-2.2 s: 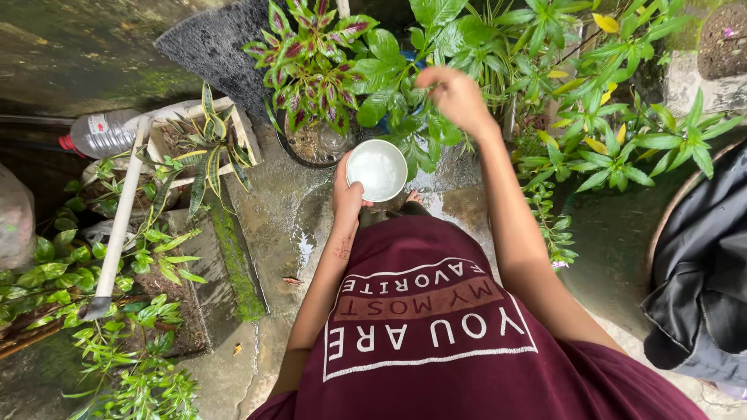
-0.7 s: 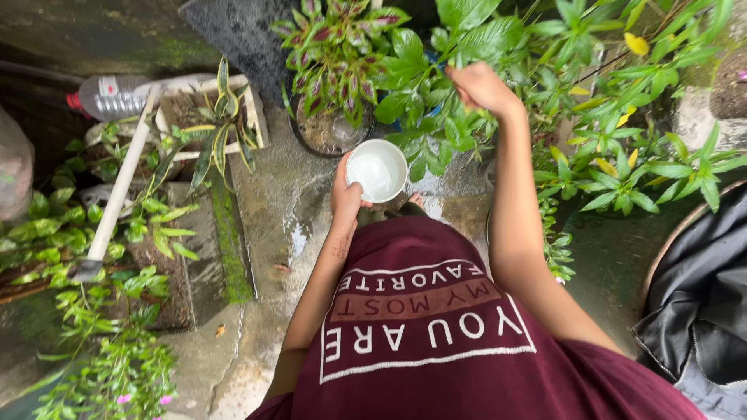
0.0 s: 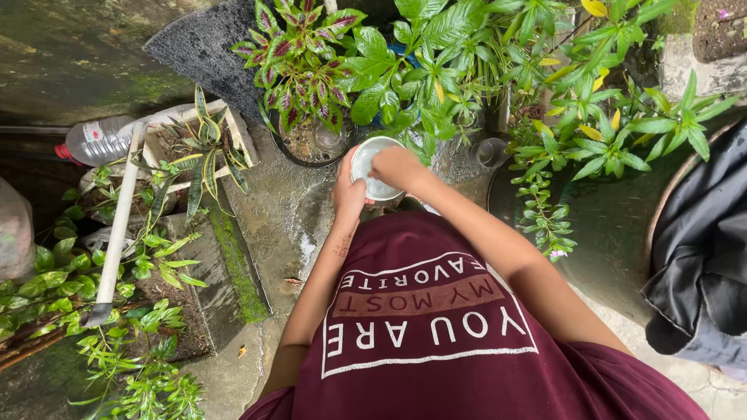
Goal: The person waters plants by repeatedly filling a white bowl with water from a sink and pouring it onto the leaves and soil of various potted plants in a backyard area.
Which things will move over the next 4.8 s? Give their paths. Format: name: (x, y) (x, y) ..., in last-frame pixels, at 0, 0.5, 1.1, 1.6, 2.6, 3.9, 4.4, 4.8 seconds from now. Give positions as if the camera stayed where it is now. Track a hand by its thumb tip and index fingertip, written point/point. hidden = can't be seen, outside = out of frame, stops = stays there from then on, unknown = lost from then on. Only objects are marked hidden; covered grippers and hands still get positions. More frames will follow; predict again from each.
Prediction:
white bowl: (381, 168) (378, 168) (378, 181) (387, 196) (386, 168) (395, 182) (381, 186) (371, 182)
left hand: (360, 185)/(358, 146) (358, 185)/(354, 147) (364, 202)/(349, 169) (375, 219)/(359, 186) (370, 187)/(358, 152) (378, 196)/(370, 163) (364, 206)/(351, 172) (357, 207)/(341, 173)
right hand: (374, 177)/(382, 174) (398, 136)/(413, 148) (440, 22)/(449, 31) (457, 25)/(460, 31) (375, 172)/(389, 178) (387, 196)/(383, 188) (414, 132)/(423, 148) (433, 142)/(434, 134)

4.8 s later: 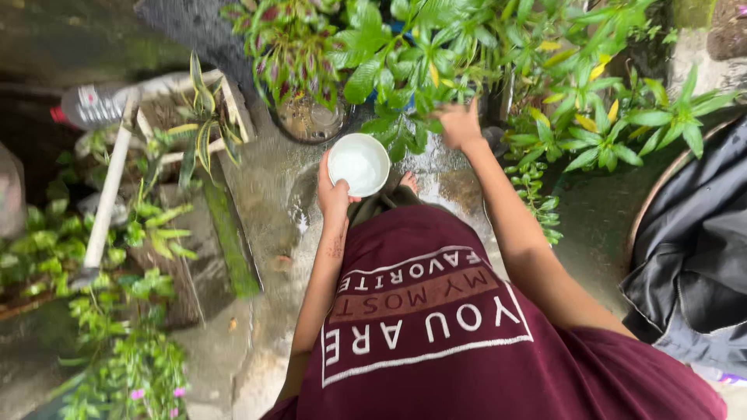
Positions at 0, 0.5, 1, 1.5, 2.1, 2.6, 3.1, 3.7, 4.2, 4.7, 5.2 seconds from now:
white bowl: (358, 165) (405, 159) (407, 159) (398, 154) (426, 154) (436, 165) (436, 167) (435, 165) (439, 154) (440, 156) (443, 150)
left hand: (343, 189)/(329, 154) (381, 172)/(385, 133) (382, 171)/(387, 133) (376, 166)/(379, 128) (403, 162)/(415, 123) (415, 169)/(429, 132) (417, 172)/(432, 136) (414, 171)/(427, 134) (416, 122)/(418, 117) (393, 108)/(391, 136) (404, 112)/(398, 142)
right hand: (426, 129)/(428, 122) (389, 171)/(395, 166) (470, 67)/(467, 61) (437, 113)/(436, 99) (444, 168)/(445, 141) (452, 179)/(455, 154) (453, 182)/(456, 156) (451, 181)/(455, 154) (458, 177)/(468, 146) (458, 178)/(469, 151) (459, 172)/(468, 143)

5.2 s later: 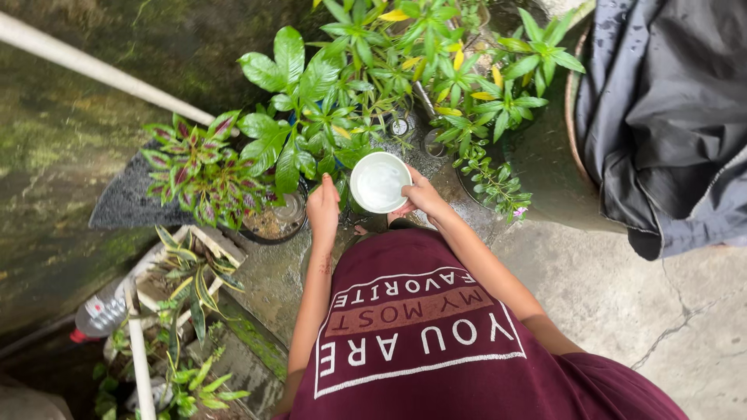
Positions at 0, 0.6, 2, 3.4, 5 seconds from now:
white bowl: (381, 183) (376, 184) (364, 204) (391, 180) (398, 175)
left hand: (325, 177)/(336, 202) (356, 189)/(341, 178) (346, 223)/(335, 196) (375, 204)/(361, 177) (385, 200)/(367, 177)
right hand: (404, 193)/(398, 165) (401, 192)/(396, 163) (386, 200)/(375, 191) outside outside

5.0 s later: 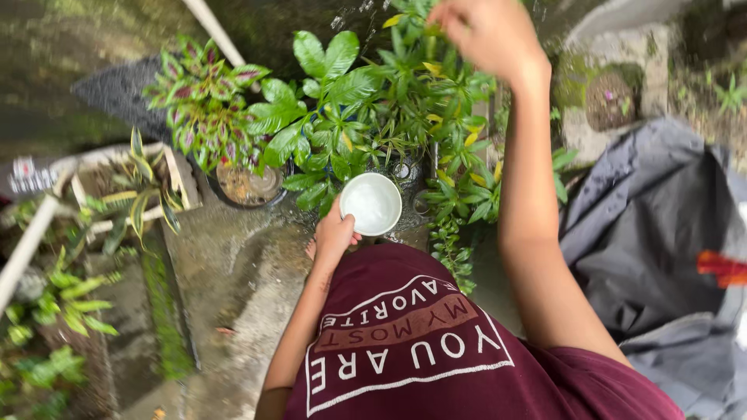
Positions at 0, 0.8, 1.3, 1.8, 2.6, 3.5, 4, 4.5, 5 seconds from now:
white bowl: (370, 204) (375, 185) (367, 189) (366, 192) (368, 183) (357, 185) (376, 183) (376, 190) (361, 189)
left hand: (347, 219)/(343, 191) (354, 197)/(348, 172) (348, 205)/(341, 180) (346, 206)/(341, 181) (346, 196)/(340, 170) (337, 205)/(331, 179) (356, 193)/(354, 168) (354, 199)/(355, 173) (340, 202)/(337, 176)
right hand: (437, 49)/(419, 47) (379, 175)/(390, 172) outside/(460, 8) (494, 8)/(469, 11) (383, 159)/(389, 159) outside (369, 201)/(360, 198) (435, 142)/(438, 147) (536, 18)/(520, 24)

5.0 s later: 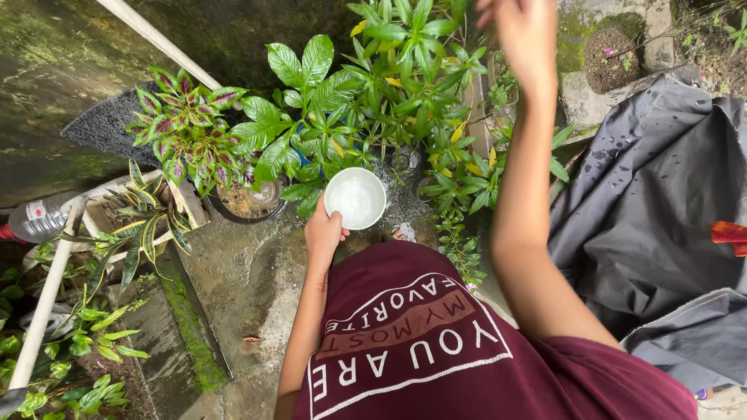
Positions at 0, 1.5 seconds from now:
white bowl: (355, 198) (374, 202)
left hand: (335, 215)/(329, 188) (356, 220)/(347, 194)
right hand: (505, 5)/(490, 14) outside

